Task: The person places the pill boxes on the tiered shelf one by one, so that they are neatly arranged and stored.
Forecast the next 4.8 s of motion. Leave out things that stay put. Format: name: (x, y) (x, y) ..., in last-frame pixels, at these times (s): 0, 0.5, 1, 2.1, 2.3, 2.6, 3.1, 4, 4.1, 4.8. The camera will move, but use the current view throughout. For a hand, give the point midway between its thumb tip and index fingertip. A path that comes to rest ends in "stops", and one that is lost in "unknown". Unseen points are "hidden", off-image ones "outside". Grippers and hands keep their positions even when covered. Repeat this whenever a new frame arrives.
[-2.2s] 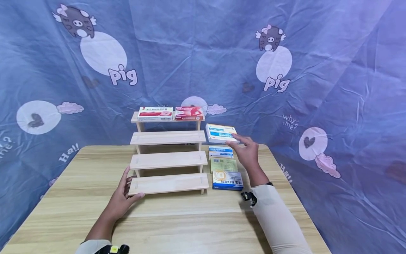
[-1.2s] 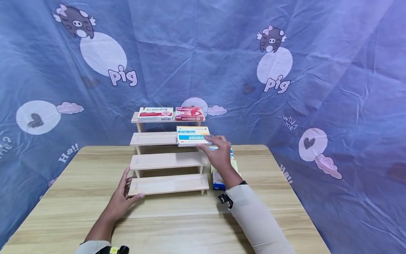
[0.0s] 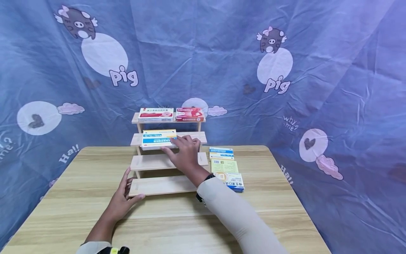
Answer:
right hand: (167, 144) (160, 142) (159, 141) (161, 143) (161, 143) (164, 142) (168, 141) (189, 151) (193, 152) (216, 163)

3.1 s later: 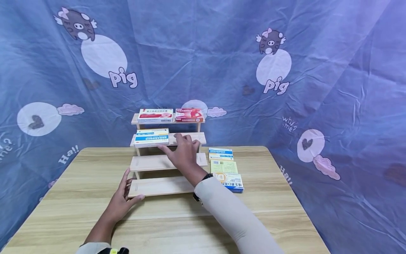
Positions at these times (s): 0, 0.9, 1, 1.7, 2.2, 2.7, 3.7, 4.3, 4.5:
right hand: (168, 142) (189, 152) (193, 152) (215, 163) (225, 169) (233, 173) (241, 179) (242, 183) (242, 184)

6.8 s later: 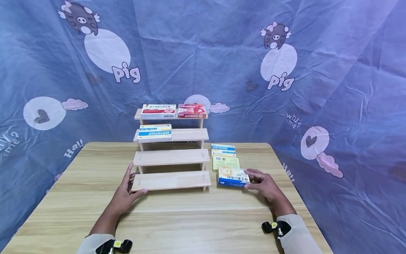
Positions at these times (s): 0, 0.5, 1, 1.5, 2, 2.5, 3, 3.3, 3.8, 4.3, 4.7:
dark blue and white vitamin D box: (233, 177) (234, 173) (232, 166) (229, 157) (226, 147) (218, 138) (210, 129) (205, 125) (196, 124) (191, 129) (191, 129)
right hand: (249, 179) (250, 175) (248, 169) (245, 159) (243, 149) (235, 140) (227, 131) (221, 128) (212, 128) (206, 131) (205, 131)

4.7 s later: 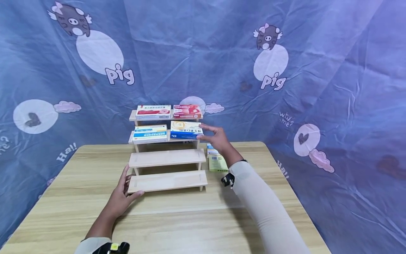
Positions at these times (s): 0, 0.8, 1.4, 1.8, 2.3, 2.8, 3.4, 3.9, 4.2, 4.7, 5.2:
right hand: (201, 131) (200, 131) (200, 131) (205, 131) (217, 134) (230, 138) (236, 147) (239, 153) (239, 155) (239, 160) (237, 163)

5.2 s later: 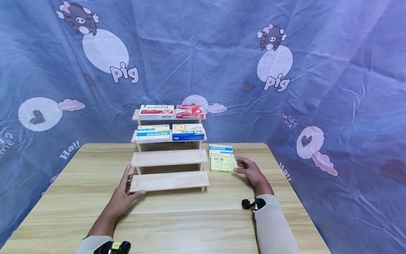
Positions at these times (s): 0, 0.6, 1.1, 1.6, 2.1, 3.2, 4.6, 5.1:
pale green pill box: (224, 164) (224, 165) (224, 164) (224, 164) (224, 164) (227, 156) (229, 141) (217, 141)
right hand: (239, 164) (238, 166) (237, 167) (237, 167) (239, 166) (242, 160) (246, 148) (235, 148)

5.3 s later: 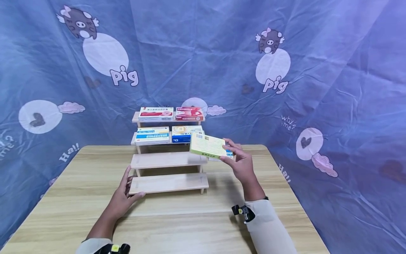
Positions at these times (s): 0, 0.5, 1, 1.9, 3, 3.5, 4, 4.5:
pale green pill box: (208, 146) (191, 148) (176, 157) (155, 159) (151, 159) stops
right hand: (227, 152) (209, 154) (192, 162) (169, 162) (163, 161) (163, 160) (163, 160) (167, 159)

